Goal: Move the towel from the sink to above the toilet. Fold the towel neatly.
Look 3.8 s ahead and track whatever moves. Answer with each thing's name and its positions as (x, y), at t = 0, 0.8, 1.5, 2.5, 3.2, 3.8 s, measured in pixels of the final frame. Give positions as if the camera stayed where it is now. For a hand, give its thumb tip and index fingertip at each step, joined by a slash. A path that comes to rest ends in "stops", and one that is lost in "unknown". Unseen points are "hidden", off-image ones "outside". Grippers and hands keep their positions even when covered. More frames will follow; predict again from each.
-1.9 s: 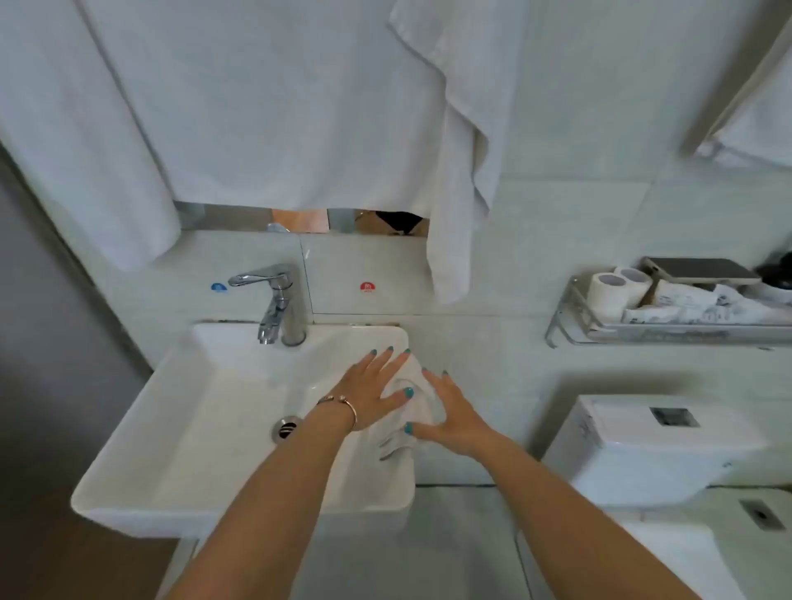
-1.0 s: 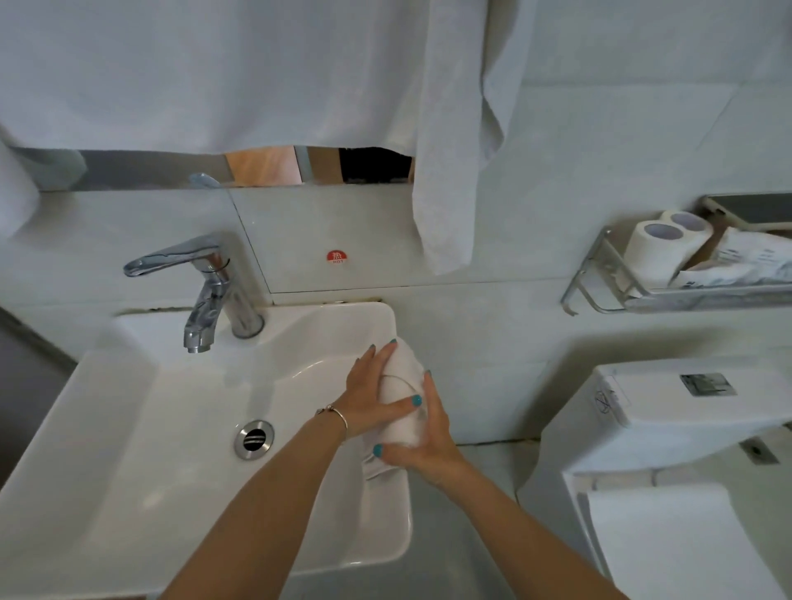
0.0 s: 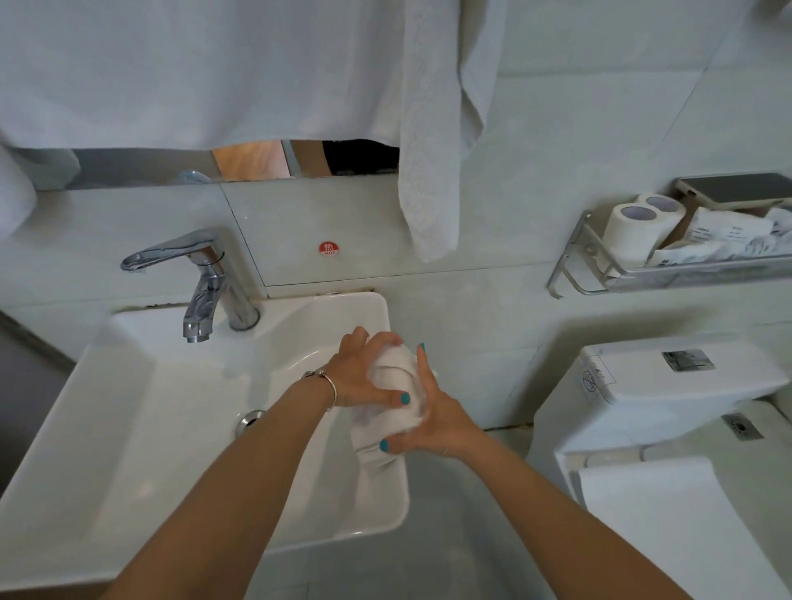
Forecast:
small white towel: (387, 406) (545, 474) (701, 509) outside outside outside
left hand: (410, 399)/(402, 342) (528, 501)/(541, 394) (668, 531)/(719, 444) outside outside outside
right hand: (380, 442)/(422, 342) (544, 525)/(564, 391) (689, 546)/(758, 450) outside outside outside

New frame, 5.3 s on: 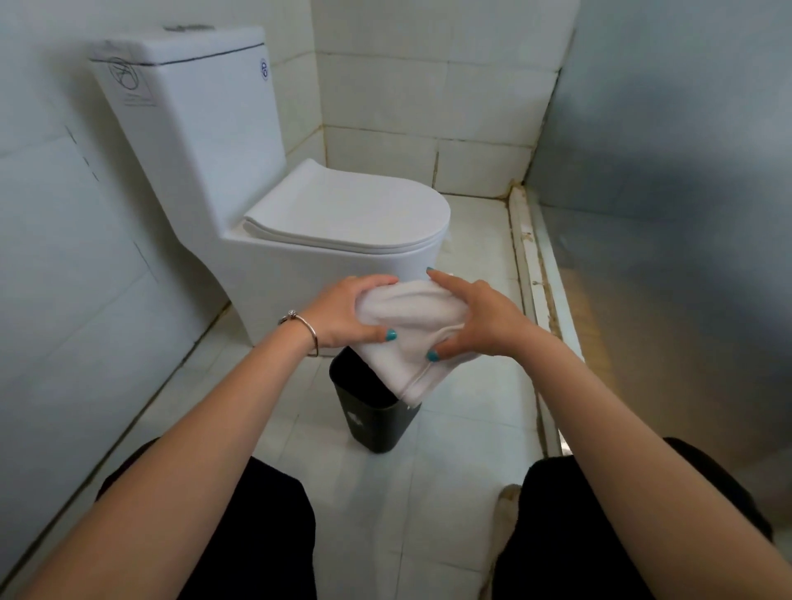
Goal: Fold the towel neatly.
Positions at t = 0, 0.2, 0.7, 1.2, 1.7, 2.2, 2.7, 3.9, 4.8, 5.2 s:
small white towel: (412, 334) (418, 334) (431, 342) (459, 327) (433, 329) (423, 332) (420, 331) (428, 363) (432, 332) (480, 329)
left hand: (396, 338)/(396, 281) (399, 330)/(401, 274) (396, 336)/(411, 267) (416, 332)/(406, 292) (387, 291)/(396, 269) (393, 354)/(386, 267) (380, 336)/(382, 298) (431, 335)/(432, 313) (411, 301)/(420, 282) (402, 369)/(394, 309)
right hand: (429, 353)/(428, 268) (432, 351)/(440, 265) (444, 317)/(442, 306) (469, 310)/(506, 240) (466, 302)/(469, 263) (446, 364)/(454, 290) (444, 347)/(460, 320) (437, 333)/(438, 273) (417, 348)/(450, 264) (461, 344)/(498, 272)

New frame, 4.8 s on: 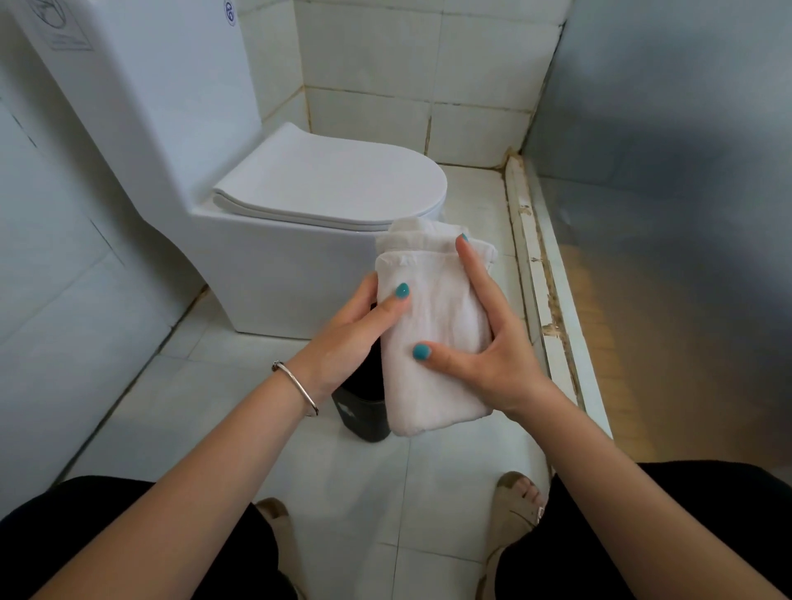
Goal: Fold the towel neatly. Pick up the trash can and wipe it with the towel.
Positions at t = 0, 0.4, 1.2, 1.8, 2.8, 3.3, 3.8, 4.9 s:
small white towel: (434, 328) (490, 322) (525, 299) (538, 305) (507, 389) (477, 433) (491, 443) (439, 453)
black plastic trash can: (363, 396) (363, 396) (389, 354) (394, 415) (378, 452) (386, 459) (407, 447) (379, 418)
left hand: (410, 292)/(419, 267) (398, 367)/(389, 297) (385, 422)/(378, 403) (380, 412)/(365, 421) (383, 470)/(375, 464) (383, 480)/(371, 487) (396, 481)/(393, 411) (384, 454)/(369, 379)
right hand: (418, 348)/(456, 247) (468, 340)/(512, 254) (496, 312)/(563, 243) (508, 315)/(577, 243) (485, 400)/(525, 329) (458, 434)/(506, 380) (472, 445)/(542, 398) (427, 449)/(460, 410)

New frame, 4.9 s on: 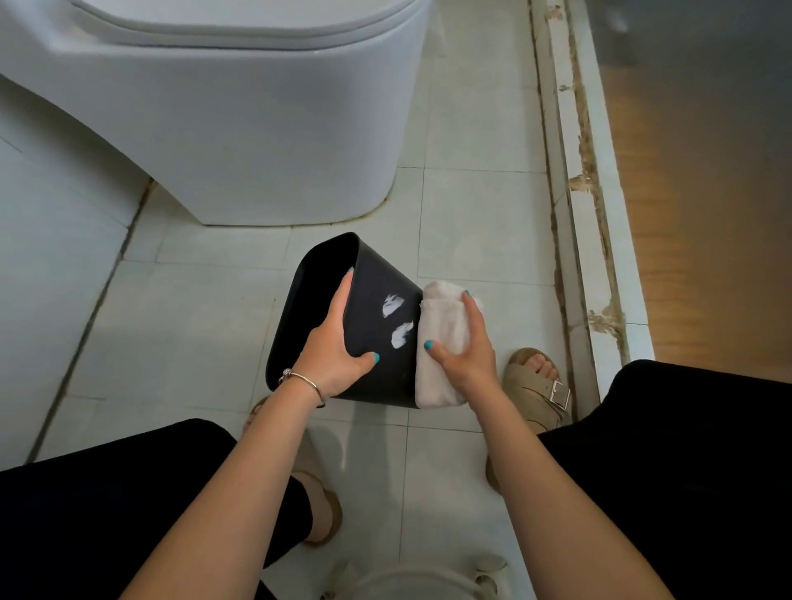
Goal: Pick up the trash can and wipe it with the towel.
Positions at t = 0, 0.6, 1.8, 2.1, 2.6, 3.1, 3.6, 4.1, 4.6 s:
small white towel: (444, 343) (436, 335) (425, 327) (431, 323) (428, 324) (432, 320) (405, 326) (418, 324) (413, 334)
right hand: (430, 340)/(468, 293) (431, 336)/(446, 288) (424, 330)/(426, 279) (428, 327)/(431, 279) (427, 328)/(435, 282) (427, 323)/(442, 279) (403, 331)/(411, 285) (411, 329)/(427, 285) (411, 340)/(419, 293)

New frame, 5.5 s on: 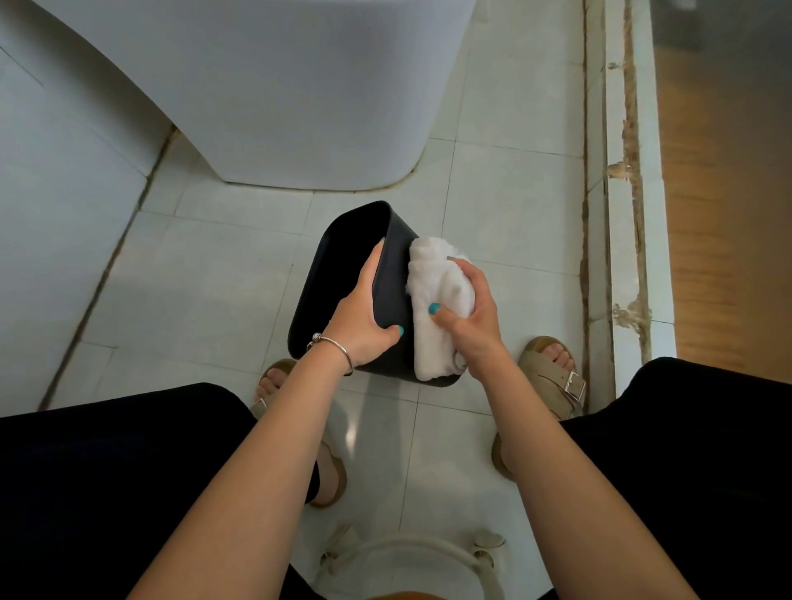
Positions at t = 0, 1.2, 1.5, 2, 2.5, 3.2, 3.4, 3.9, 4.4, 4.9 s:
small white towel: (439, 306) (445, 293) (434, 298) (472, 289) (451, 300) (452, 300) (445, 301) (452, 301) (432, 306) (441, 299)
left hand: (401, 327)/(379, 241) (403, 325)/(381, 238) (399, 330)/(372, 244) (390, 325)/(356, 241) (404, 333)/(380, 243) (408, 334)/(383, 246) stops
right hand: (434, 312)/(448, 266) (438, 298)/(455, 254) (429, 303)/(444, 261) (464, 292)/(492, 247) (442, 295)/(453, 260) (448, 297)/(451, 257) (445, 299)/(446, 260) (447, 295)/(454, 256) (428, 307)/(431, 261) (441, 299)/(444, 256)

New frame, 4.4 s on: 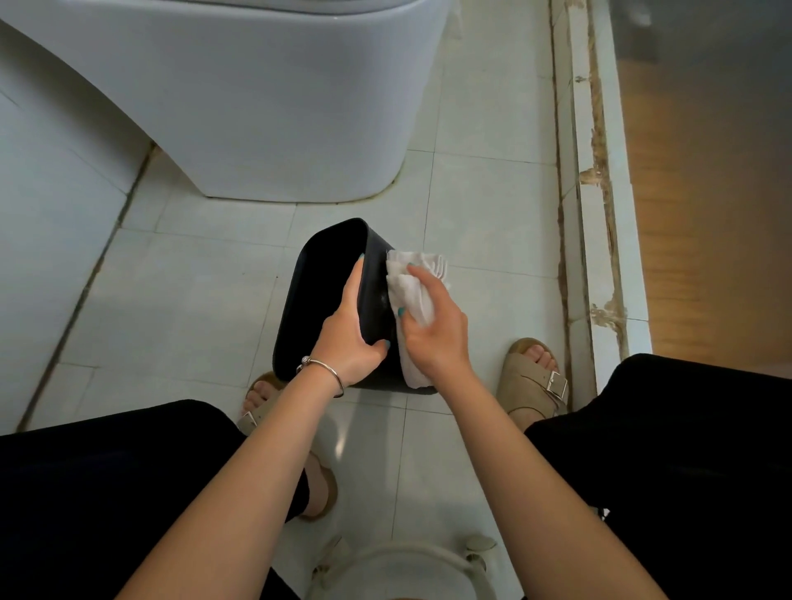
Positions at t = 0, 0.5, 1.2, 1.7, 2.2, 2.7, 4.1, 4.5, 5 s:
small white towel: (415, 312) (423, 304) (434, 316) (439, 319) (413, 309) (422, 299) (423, 286) (409, 290) (403, 298)
right hand: (411, 312)/(412, 268) (423, 304)/(425, 262) (429, 316)/(432, 275) (437, 320)/(439, 278) (412, 312)/(412, 265) (419, 305)/(420, 258) (417, 279)/(424, 249) (408, 290)/(411, 262) (392, 315)/(392, 281)

